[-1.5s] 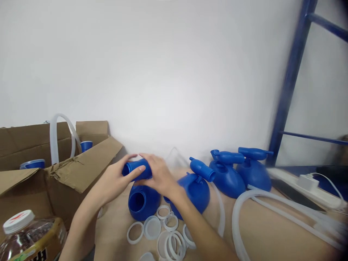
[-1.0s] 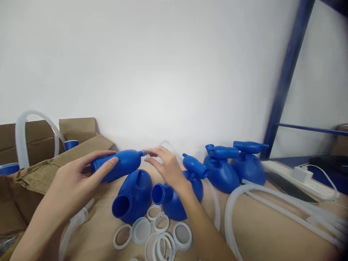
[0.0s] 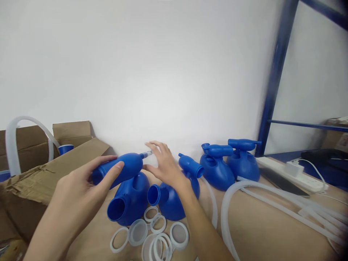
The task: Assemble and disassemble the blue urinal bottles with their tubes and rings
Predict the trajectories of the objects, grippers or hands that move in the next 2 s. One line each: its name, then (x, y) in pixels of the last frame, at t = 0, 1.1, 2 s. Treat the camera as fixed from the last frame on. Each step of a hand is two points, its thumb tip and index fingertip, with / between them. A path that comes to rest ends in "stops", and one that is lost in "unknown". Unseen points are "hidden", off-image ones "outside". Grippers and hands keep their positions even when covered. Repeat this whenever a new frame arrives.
blue funnel receiver with clip: (119, 168) hidden (130, 174)
blue urinal bottle: (132, 197) (131, 198) (133, 206)
translucent flexible tube: (158, 150) (153, 168) (153, 168)
right hand: (142, 164)/(142, 148) (130, 174)/(142, 177) (133, 195)/(138, 197)

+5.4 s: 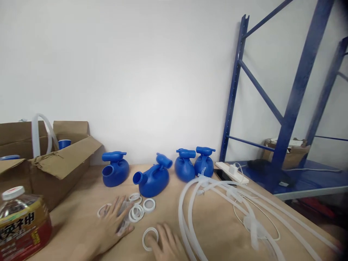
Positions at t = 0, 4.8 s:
blue funnel receiver with clip: (114, 156) (161, 194)
blue urinal bottle: (116, 173) (159, 216)
left hand: (130, 221)/(132, 201) (128, 201)/(127, 186)

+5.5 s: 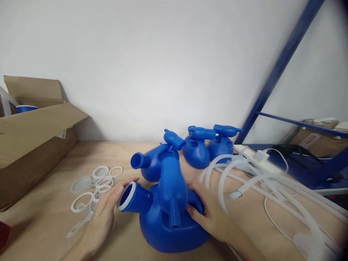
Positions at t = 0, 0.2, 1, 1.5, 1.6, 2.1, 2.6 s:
blue funnel receiver with clip: (172, 188) (174, 195) (175, 195) (178, 192) (177, 189) (170, 168) (159, 153)
blue urinal bottle: (173, 223) (173, 225) (173, 222) (171, 223) (172, 222) (167, 197) (158, 178)
white plastic ring: (127, 196) (130, 198) (128, 205) (126, 209) (127, 205) (136, 178) (131, 161)
left hand: (122, 183)/(136, 179) (123, 200)/(132, 177) (131, 207)/(148, 187) (140, 213)/(148, 190) (141, 209)/(145, 186) (143, 178)/(142, 167) (136, 161)/(138, 153)
right hand: (186, 203)/(183, 196) (186, 206)/(183, 198) (187, 207)/(184, 197) (187, 206)/(183, 195) (188, 204)/(183, 192) (182, 196)/(187, 172) (164, 184)/(176, 159)

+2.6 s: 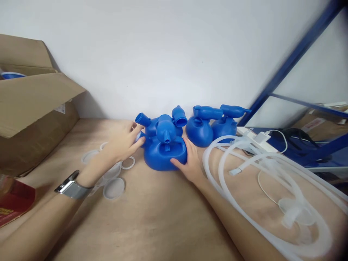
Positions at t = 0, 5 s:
left hand: (144, 136)/(145, 129) (116, 145)/(121, 134)
right hand: (171, 158)/(183, 136) (161, 150)/(180, 119)

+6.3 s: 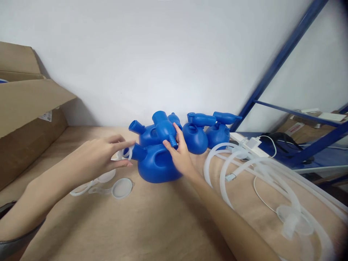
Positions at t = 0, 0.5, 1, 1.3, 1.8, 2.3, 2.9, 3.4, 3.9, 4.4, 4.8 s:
blue funnel receiver with clip: (165, 129) (186, 124) (160, 146) (164, 146) (173, 167) (172, 172) (170, 172) (173, 172) (172, 173) stops
white plastic ring: (120, 154) (123, 151) (126, 138) (132, 135) (154, 164) (152, 168) (152, 168) (158, 169) stops
left hand: (133, 159)/(136, 144) (135, 154)/(136, 140) (135, 147)/(109, 145) (126, 131)/(128, 127) (156, 172)/(158, 151) (154, 176)/(157, 156) (155, 176)/(156, 157) (154, 177)/(164, 160) (151, 175)/(164, 167) (152, 174)/(163, 169) (152, 173)/(160, 170)
right hand: (164, 139)/(172, 121) (205, 119)/(178, 120) (180, 139)/(170, 135) (186, 140)/(174, 137) (190, 166)/(174, 159) (189, 164)/(174, 163) (189, 166)/(191, 150) (191, 172)/(183, 158) (187, 173)/(181, 162) (187, 173)/(184, 168) (186, 174)/(183, 168)

